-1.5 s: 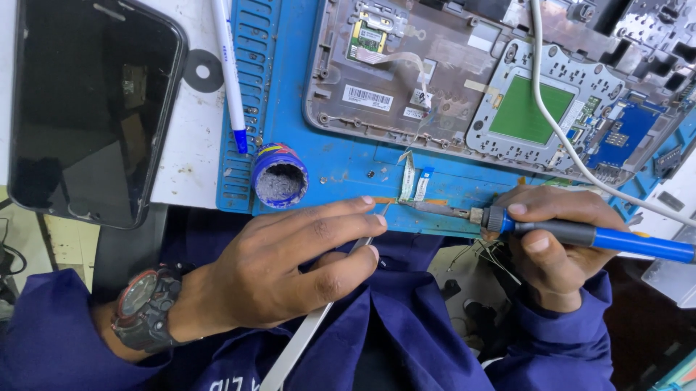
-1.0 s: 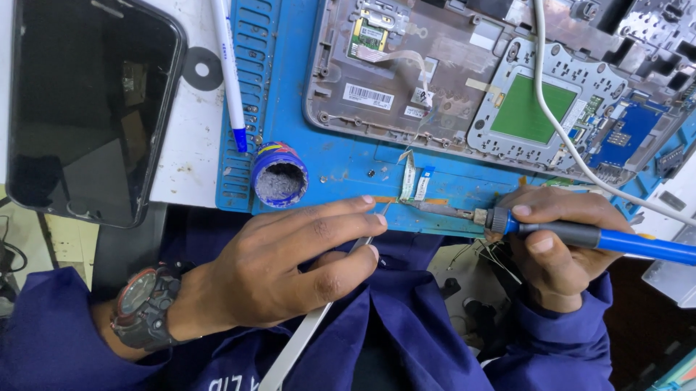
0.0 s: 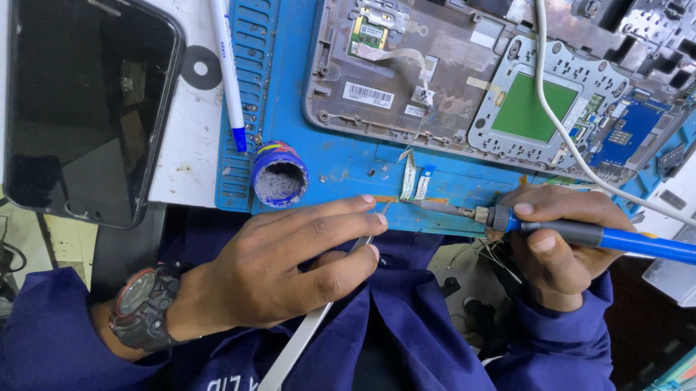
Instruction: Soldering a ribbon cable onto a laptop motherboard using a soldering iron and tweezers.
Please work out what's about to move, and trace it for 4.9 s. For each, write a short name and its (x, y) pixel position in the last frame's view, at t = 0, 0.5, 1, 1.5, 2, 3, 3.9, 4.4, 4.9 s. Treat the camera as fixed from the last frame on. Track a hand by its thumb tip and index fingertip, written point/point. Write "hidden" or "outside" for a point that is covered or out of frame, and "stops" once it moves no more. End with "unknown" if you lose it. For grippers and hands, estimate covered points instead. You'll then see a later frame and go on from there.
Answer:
metal tweezers: (326, 302) (328, 301) (327, 301) (320, 297) (330, 299) (319, 233) (315, 229) stops
left hand: (368, 251)/(368, 258) (368, 253)/(368, 257) (366, 252)/(369, 256) (364, 256)/(371, 251) (353, 282)/(384, 273) (358, 225)/(368, 218) (363, 212)/(365, 211) (362, 210)/(365, 207) (353, 207)/(363, 202)

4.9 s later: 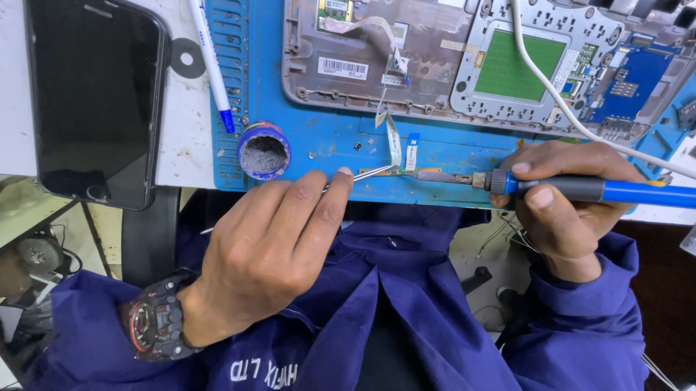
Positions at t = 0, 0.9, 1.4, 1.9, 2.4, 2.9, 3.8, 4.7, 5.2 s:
metal tweezers: (298, 198) (293, 220) (286, 209) (281, 207) stops
long white ribbon cable: (382, 117) (353, 125) stops
left hand: (332, 178)/(341, 173) (328, 201)/(339, 199) (329, 195)/(331, 187) (324, 190)/(326, 185) stops

